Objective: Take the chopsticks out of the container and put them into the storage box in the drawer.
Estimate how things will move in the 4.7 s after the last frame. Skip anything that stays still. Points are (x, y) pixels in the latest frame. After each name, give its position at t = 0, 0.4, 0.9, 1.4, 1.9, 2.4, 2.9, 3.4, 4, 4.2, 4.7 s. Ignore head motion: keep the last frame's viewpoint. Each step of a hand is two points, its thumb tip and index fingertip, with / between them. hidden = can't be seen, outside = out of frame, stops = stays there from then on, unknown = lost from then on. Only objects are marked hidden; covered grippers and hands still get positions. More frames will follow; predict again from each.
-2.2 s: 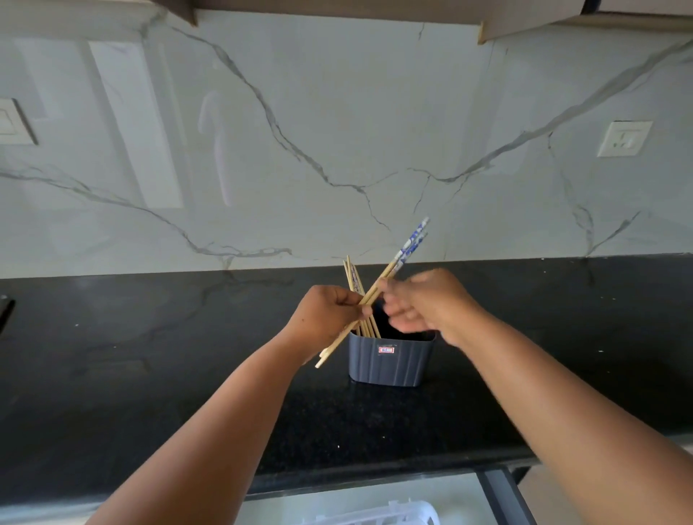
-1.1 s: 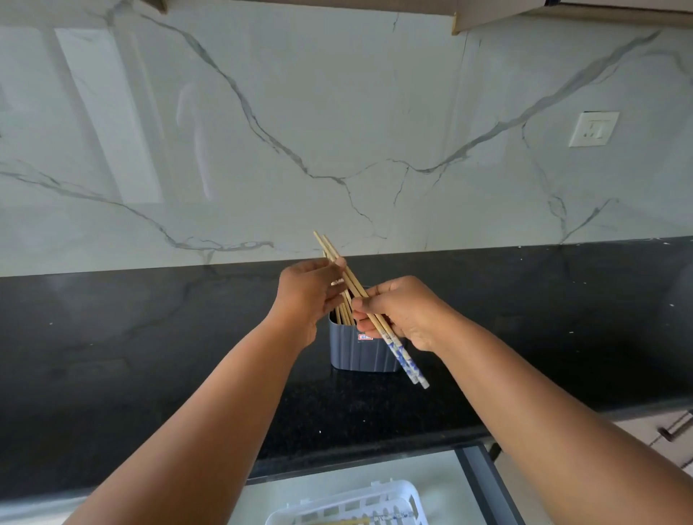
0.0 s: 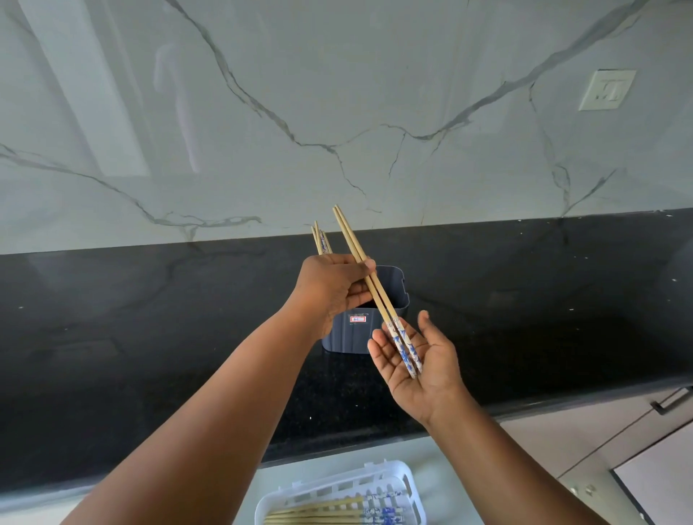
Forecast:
bunch of wooden chopsticks with blue-white ends: (377, 291) (364, 307) (350, 389) (333, 514) outside (327, 510) hidden hidden hidden hidden hidden
bunch of wooden chopsticks with blue-white ends: hidden hidden hidden hidden hidden hidden hidden (336, 281) (348, 272) (362, 248) (377, 226)
left hand: (372, 266)/(370, 267) (359, 281)/(358, 281) (309, 360)/(304, 350) (297, 379)/(275, 343) (297, 377)/(275, 341) (298, 378)/(276, 341) (308, 368)/(284, 330) (318, 359)/(288, 325) (317, 357)/(287, 326) (317, 357)/(288, 327) (293, 300)/(294, 297)
right hand: (416, 312)/(380, 324) (365, 321)/(361, 320) (359, 411)/(360, 414) (373, 498)/(365, 505) (364, 517)/outside (356, 506)/(349, 490) (358, 297)/(352, 294) (336, 288)/(346, 284) (345, 277)/(350, 274) (356, 258)/(359, 256) (374, 224)/(373, 222)

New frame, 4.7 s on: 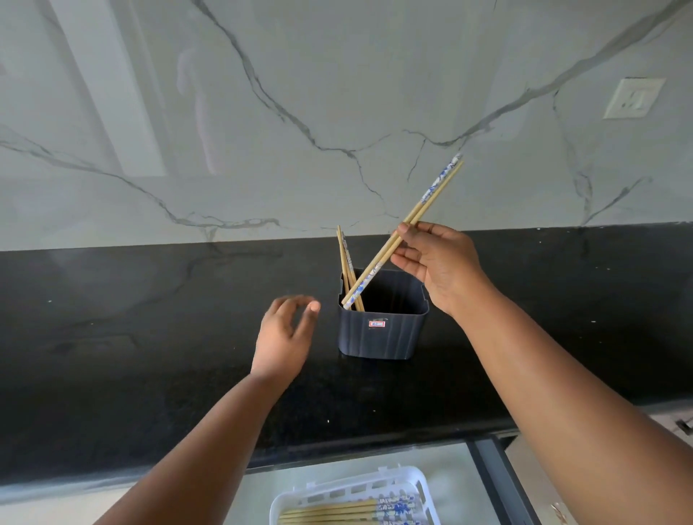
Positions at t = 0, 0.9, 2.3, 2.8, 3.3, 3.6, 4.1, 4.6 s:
bunch of wooden chopsticks with blue-white ends: (402, 232) (357, 317) (352, 318) (339, 364) (347, 510) outside outside hidden
left hand: (315, 303)/(315, 300) (334, 329)/(358, 278) (354, 322)/(361, 304) (317, 357)/(308, 336) (321, 374)/(302, 333) (331, 369)/(308, 334) stops
right hand: (399, 230)/(397, 228) (353, 304)/(351, 304) (345, 303)/(348, 301) (332, 373)/(337, 369) (363, 499)/(371, 508) (378, 520)/outside (366, 519)/(354, 518) (347, 499)/(338, 498)

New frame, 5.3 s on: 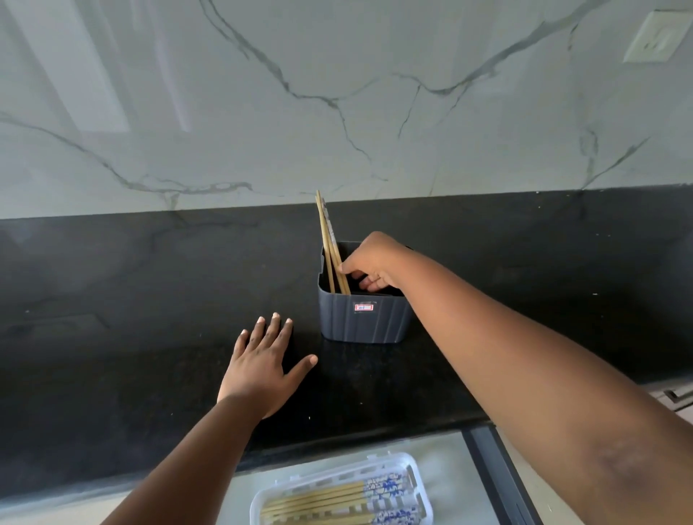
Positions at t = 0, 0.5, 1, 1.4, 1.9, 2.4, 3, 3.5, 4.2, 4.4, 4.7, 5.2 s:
bunch of wooden chopsticks with blue-white ends: (337, 260) (338, 262) (377, 225) (403, 195) (365, 268) (391, 293) (418, 312) (396, 296) (328, 418) (340, 513) (331, 522) (328, 523)
left hand: (312, 354)/(287, 313) (312, 354)/(286, 312) (312, 353)/(287, 312) (297, 336)/(286, 318) (361, 298)/(363, 279) (384, 319)/(387, 310) (427, 333)/(428, 318) (399, 320)/(405, 308) (294, 325)/(288, 349) (292, 361)/(273, 327) (297, 366)/(268, 324) (298, 363)/(269, 323)
right hand: (338, 276)/(351, 264) (332, 277)/(340, 275) (368, 239)/(371, 236) (391, 203)/(386, 201) (350, 274)/(351, 271) (442, 258)/(425, 241) (431, 290)/(415, 281) (402, 286)/(395, 280) (339, 441)/(338, 434) (368, 499)/(378, 514) (381, 506)/(359, 521) (368, 500)/(357, 512)

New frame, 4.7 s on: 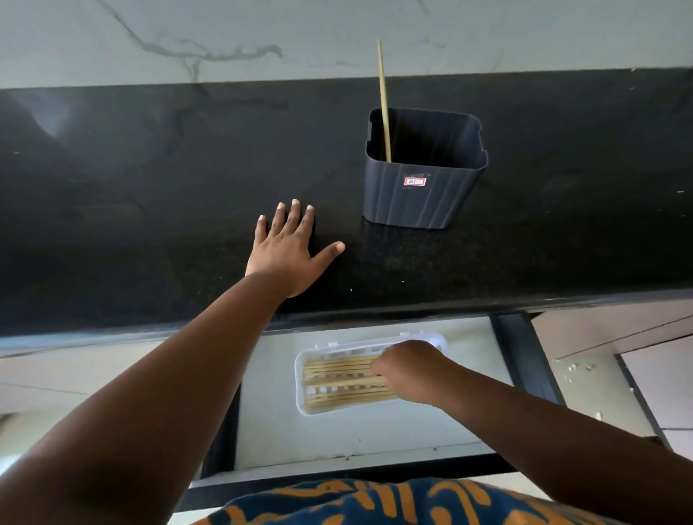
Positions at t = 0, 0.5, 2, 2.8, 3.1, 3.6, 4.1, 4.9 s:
single wooden chopstick with blue-white end: (386, 121) (386, 121) (386, 121) outside (360, 233) (366, 364) (363, 368) hidden
right hand: (411, 372)/(390, 381) (399, 367)/(388, 376) (408, 111)/(398, 109) (399, 29)/(397, 26) (385, 260)/(365, 246) (392, 363)/(391, 376) (396, 373)/(385, 374) (405, 364)/(409, 382)

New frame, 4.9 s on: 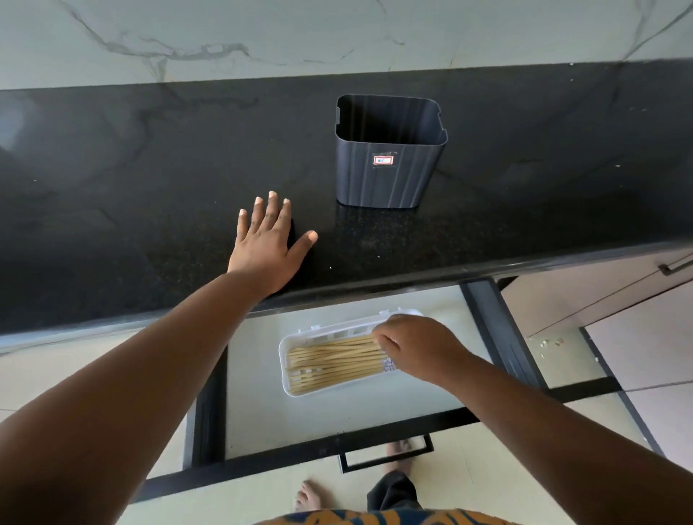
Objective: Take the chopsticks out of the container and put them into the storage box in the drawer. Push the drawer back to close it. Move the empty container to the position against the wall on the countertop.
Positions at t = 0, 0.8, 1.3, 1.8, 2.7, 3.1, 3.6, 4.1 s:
kitchen drawer with black handle: (357, 379) (384, 408) (376, 383) (364, 341) (364, 326) (372, 315) (366, 309) (395, 309)
left hand: (313, 232)/(285, 197) (349, 444)/(316, 382) (342, 395)/(305, 340) (328, 344)/(307, 293) (324, 350)/(306, 305) (332, 334)/(314, 290) (334, 331)/(304, 303) (364, 244)/(322, 214)
right hand: (387, 335)/(391, 352) (448, 446)/(455, 393) (431, 409)/(442, 352) (427, 346)/(427, 305) (401, 343)/(411, 293) (407, 337)/(417, 291) (415, 336)/(404, 298) (438, 243)/(429, 238)

